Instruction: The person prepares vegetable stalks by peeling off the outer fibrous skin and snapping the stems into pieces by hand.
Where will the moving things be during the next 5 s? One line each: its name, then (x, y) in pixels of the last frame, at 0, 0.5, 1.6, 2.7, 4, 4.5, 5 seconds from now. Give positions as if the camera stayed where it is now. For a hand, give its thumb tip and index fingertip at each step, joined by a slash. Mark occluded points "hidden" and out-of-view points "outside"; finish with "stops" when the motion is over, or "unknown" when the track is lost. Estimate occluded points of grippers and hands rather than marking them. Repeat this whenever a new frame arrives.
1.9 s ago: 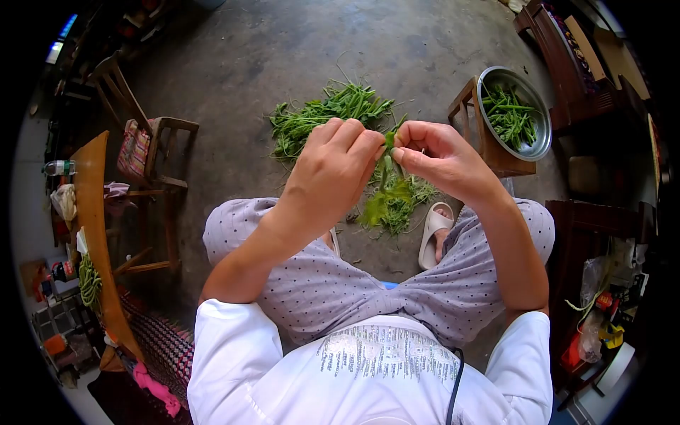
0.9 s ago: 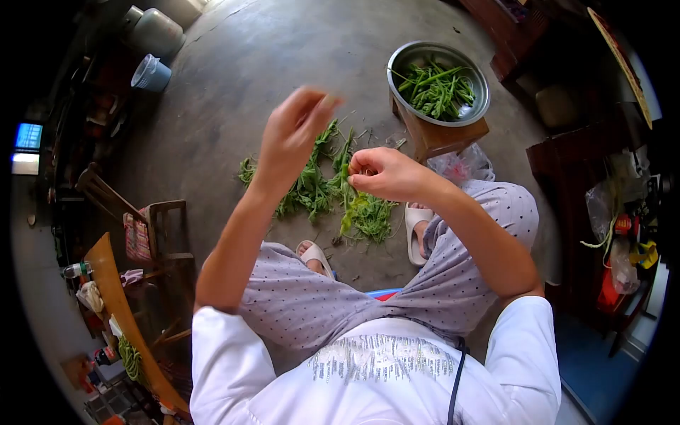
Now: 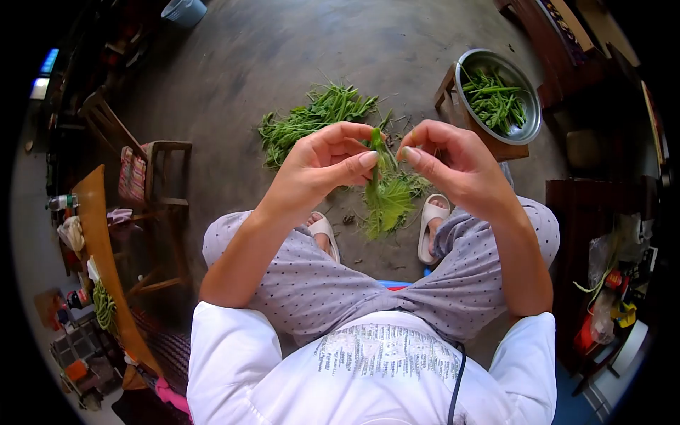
short leafy green shoot: (379, 178) (328, 194) hidden hidden hidden hidden hidden
long green stalk with leaves and tendril: hidden hidden hidden (382, 63) (298, 82) (321, 106) (312, 110)
left hand: (371, 157)/(374, 135) (307, 176)/(312, 146) (326, 126)/(323, 111) (370, 75)/(374, 61) (308, 113)/(323, 87) (273, 91)/(280, 78) (262, 85)/(270, 77)
right hand: (407, 157)/(407, 157) (342, 180)/(348, 179) (437, 156)/(416, 139) (403, 61)/(398, 51) (350, 108)/(348, 95) (355, 89)/(352, 89) (357, 79)/(349, 79)

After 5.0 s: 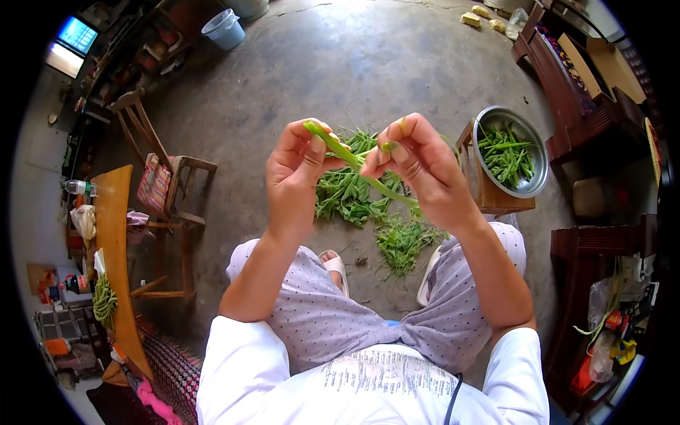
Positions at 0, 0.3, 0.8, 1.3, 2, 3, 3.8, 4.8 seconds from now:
long green stalk with leaves and tendril: (356, 165) (336, 160) (288, 143) (373, 187) (397, 201) (383, 185) (373, 198) (246, 161)
left hand: (317, 136)/(323, 129) (285, 135)/(292, 124) (236, 143)/(234, 124) (343, 171)/(343, 158) (379, 181)/(386, 169) (350, 155)/(353, 144) (352, 182)/(357, 167) (184, 152)/(173, 141)
right hand: (395, 145)/(388, 144) (414, 167)/(409, 152) (521, 140)/(520, 140) (414, 173)/(410, 163) (405, 183)/(401, 175) (408, 159)/(399, 156) (391, 188)/(386, 194) (450, 227)/(447, 221)

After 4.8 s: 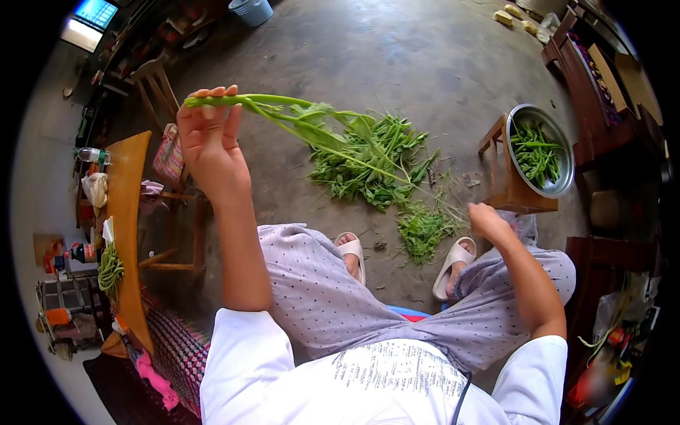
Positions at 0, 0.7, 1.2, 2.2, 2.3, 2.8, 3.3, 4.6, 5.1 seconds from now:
long green stalk with leaves and tendril: (285, 122) (376, 188) (422, 194) (415, 182) (410, 180) (420, 177) (419, 177) (400, 158) (376, 155)
left hand: (215, 106)/(204, 94) (342, 146)/(346, 128) (395, 172)/(396, 149) (379, 151)/(385, 133) (374, 147)/(381, 127) (408, 170)/(411, 159) (411, 178)/(409, 163) (337, 116)/(342, 108) (310, 112)/(318, 104)
right hand: (476, 220)/(473, 214) (414, 170)/(412, 159) (426, 173)/(424, 160) (455, 147)/(448, 140) (469, 134)/(460, 133) (441, 175)/(440, 164) (440, 169)/(430, 167) (468, 128)/(447, 126) (423, 177)/(426, 170)

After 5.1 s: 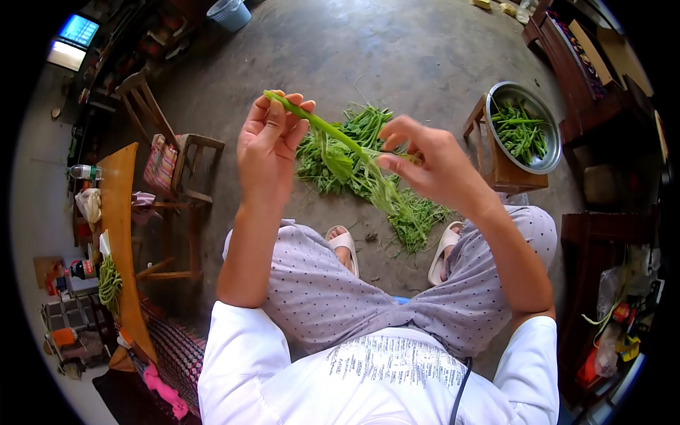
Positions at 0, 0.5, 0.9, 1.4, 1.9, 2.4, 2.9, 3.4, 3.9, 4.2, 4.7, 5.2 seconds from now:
long green stalk with leaves and tendril: (340, 138) (291, 126) (274, 141) (361, 159) (385, 151) (378, 159) (365, 156) (364, 168) (277, 132) (227, 143) (193, 172) (204, 175)
left hand: (273, 104)/(281, 96) (194, 106)/(196, 97) (200, 109)/(206, 93) (354, 141)/(355, 130) (375, 155)/(376, 143) (353, 129)/(359, 118) (316, 112)/(335, 105) (350, 138)/(360, 128) (208, 103)/(220, 90) (148, 133)/(154, 121) (119, 175)/(119, 161) (137, 163)/(141, 145)
right hand: (390, 155)/(394, 149) (419, 182)/(418, 185) (447, 189)/(447, 189) (392, 144)/(389, 134) (399, 145)/(399, 150) (393, 135)/(389, 139) (388, 147)/(384, 147) (381, 158)/(384, 150) (429, 154)/(432, 152) (441, 184)/(445, 185) (483, 199)/(485, 195) (445, 191)/(436, 176)

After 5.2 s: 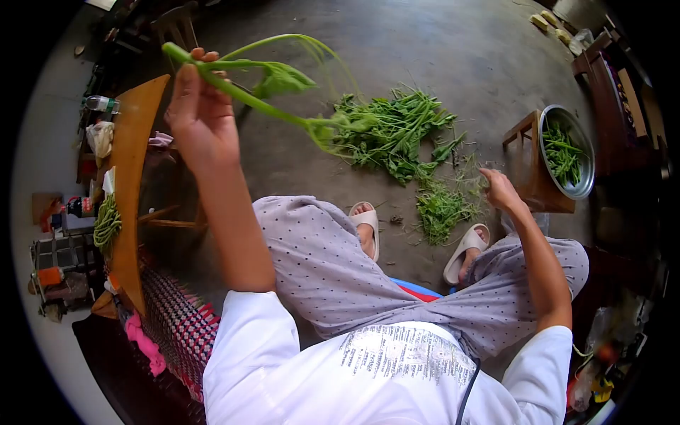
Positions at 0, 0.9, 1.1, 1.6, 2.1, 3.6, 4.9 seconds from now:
long green stalk with leaves and tendril: (266, 107) (421, 149) (436, 156) (467, 166) (468, 168) (490, 160) (489, 154)
left hand: (181, 74)/(191, 54) (400, 87)/(417, 82) (423, 98)/(436, 94) (465, 124)/(466, 120) (470, 131)/(467, 125) (481, 132)/(477, 126) (482, 136)/(486, 130)
right hand: (486, 192)/(480, 175) (509, 168)/(501, 138) (513, 151)/(510, 131) (483, 158)/(481, 148) (487, 160)/(485, 151) (501, 159)/(504, 147) (501, 152)/(494, 145)

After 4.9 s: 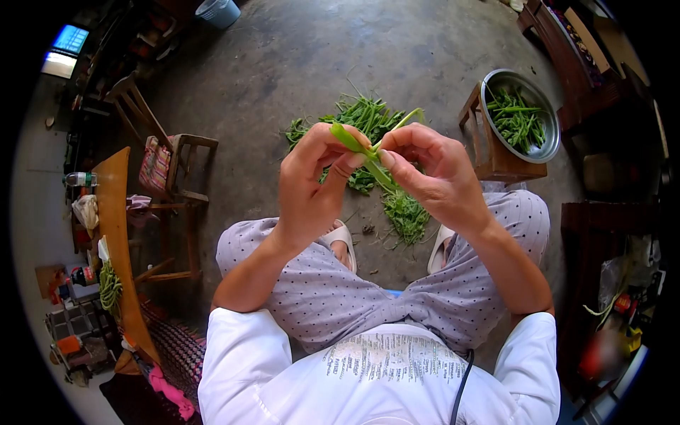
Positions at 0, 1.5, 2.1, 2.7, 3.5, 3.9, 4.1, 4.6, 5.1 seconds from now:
long green stalk with leaves and tendril: (372, 165) (371, 177) (376, 178) (367, 175) (369, 188) (369, 178) (376, 190) (344, 168) (341, 167)
broad green leaf with thin stem: hidden hidden hidden hidden hidden hidden (414, 174) (395, 181) (375, 177)
left hand: (358, 150)/(359, 144) (359, 155)/(364, 141) (358, 143)/(363, 129) (339, 135)/(348, 124) (353, 144)/(360, 136) (363, 148)/(367, 143) (373, 154)/(380, 149) (378, 143)/(387, 147) (381, 160)/(377, 151)
right hand: (385, 157)/(382, 152) (385, 165)/(380, 160) (394, 153)/(388, 146) (391, 150)/(385, 140) (385, 162)/(374, 163) (386, 151)/(380, 152) (423, 120)/(407, 117) (421, 131)/(403, 124) (407, 140)/(402, 139)

